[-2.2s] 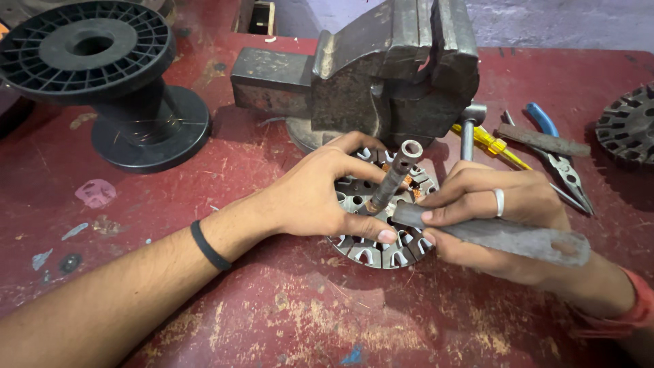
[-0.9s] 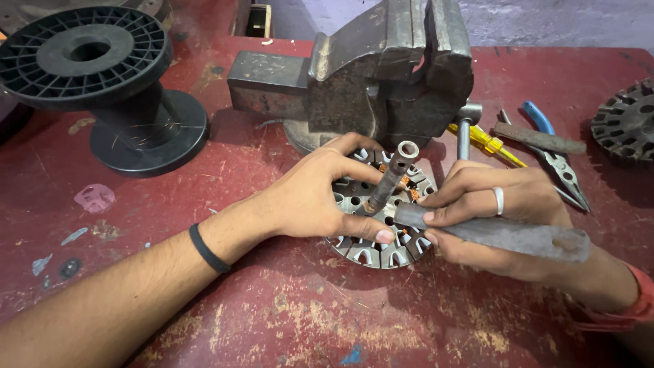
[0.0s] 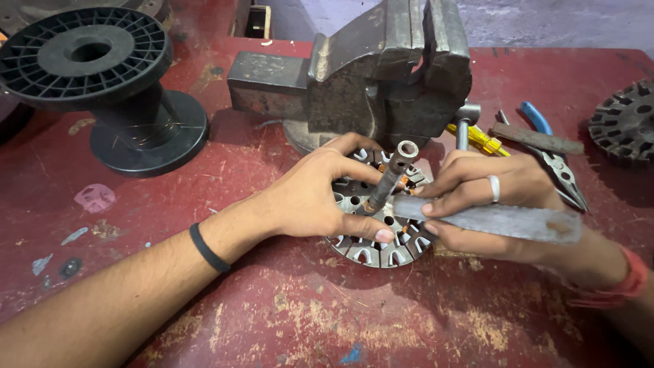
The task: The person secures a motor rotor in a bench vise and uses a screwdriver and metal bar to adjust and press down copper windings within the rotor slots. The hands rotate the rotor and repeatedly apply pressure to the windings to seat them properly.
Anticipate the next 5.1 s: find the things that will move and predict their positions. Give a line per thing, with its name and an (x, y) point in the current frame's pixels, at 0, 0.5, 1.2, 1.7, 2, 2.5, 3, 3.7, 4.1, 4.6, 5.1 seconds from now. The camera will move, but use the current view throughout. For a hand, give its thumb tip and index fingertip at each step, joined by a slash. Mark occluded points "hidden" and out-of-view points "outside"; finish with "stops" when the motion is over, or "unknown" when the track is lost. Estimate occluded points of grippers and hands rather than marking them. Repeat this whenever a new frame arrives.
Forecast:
flat gray metal blade with a hole: (488, 219) (485, 219) (487, 221) (485, 222) (481, 221) (487, 223) (484, 228) (477, 226) (482, 227) (472, 226) (479, 226)
left hand: (384, 248)/(390, 190) (384, 248)/(389, 191) (383, 244)/(389, 190) (383, 248)/(391, 190) (384, 246)/(389, 190) (384, 245)/(389, 189) (381, 244)/(390, 182) (376, 196)/(390, 172) (385, 198)/(387, 173) stops
right hand: (440, 237)/(430, 214) (438, 234)/(426, 214) (437, 234)/(428, 212) (435, 233)/(430, 213) (436, 232)/(429, 211) (432, 232)/(428, 211) (431, 236)/(428, 213) (428, 236)/(429, 215) (431, 237)/(430, 217) (424, 233)/(427, 216) (426, 231)/(429, 214)

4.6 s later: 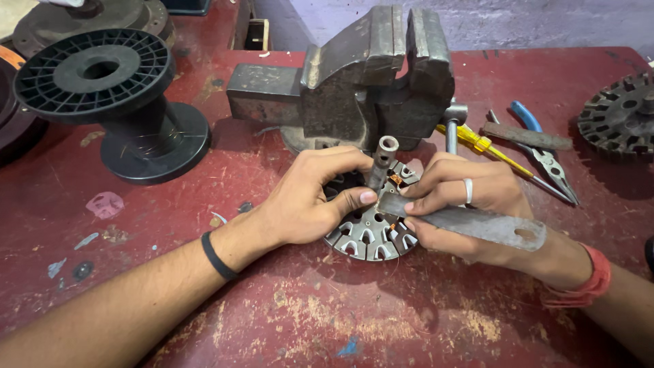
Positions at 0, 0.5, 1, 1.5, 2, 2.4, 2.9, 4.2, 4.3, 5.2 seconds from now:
left hand: (375, 198)/(376, 173) (375, 195)/(374, 171) (374, 197)/(375, 174) (373, 198)/(377, 174) (372, 195)/(374, 152) (368, 248)/(384, 179) (370, 249)/(382, 185) (371, 247)/(382, 179) stops

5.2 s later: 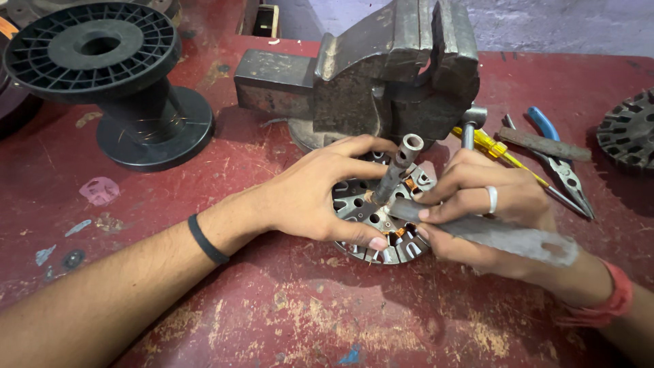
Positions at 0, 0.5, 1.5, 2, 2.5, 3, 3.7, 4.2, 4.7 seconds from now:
flat gray metal blade with a hole: (484, 231) (483, 238) (483, 241) (475, 241) (533, 206) (533, 201) (501, 237) (493, 236) (492, 241)
left hand: (377, 255)/(393, 181) (379, 254)/(393, 183) (378, 253)/(399, 183) (379, 252)/(399, 183) (378, 252)/(404, 182) (381, 254)/(402, 179) (372, 203)/(391, 160) (372, 223)/(407, 174) (380, 223)/(401, 182)
right hand: (427, 239)/(428, 218) (425, 240)/(429, 220) (420, 238)/(422, 216) (418, 238)/(421, 218) (472, 203)/(473, 200) (489, 192)/(493, 185) (437, 236)/(443, 218) (433, 236)/(439, 218) (427, 240)/(438, 224)

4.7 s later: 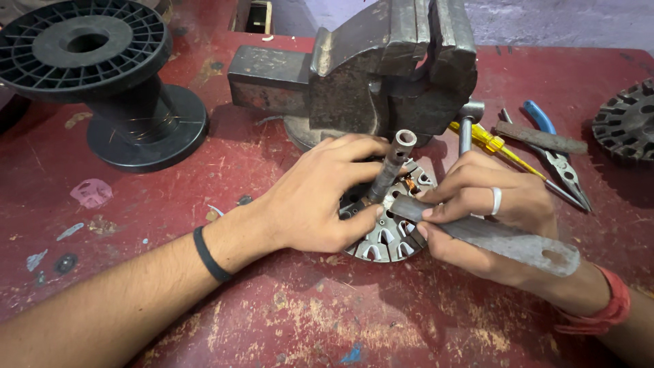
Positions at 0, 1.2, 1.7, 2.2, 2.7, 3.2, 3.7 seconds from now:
left hand: (374, 217)/(395, 176) (375, 218)/(389, 179) (373, 217)/(395, 177) (374, 217)/(393, 179) (378, 217)/(407, 171) stops

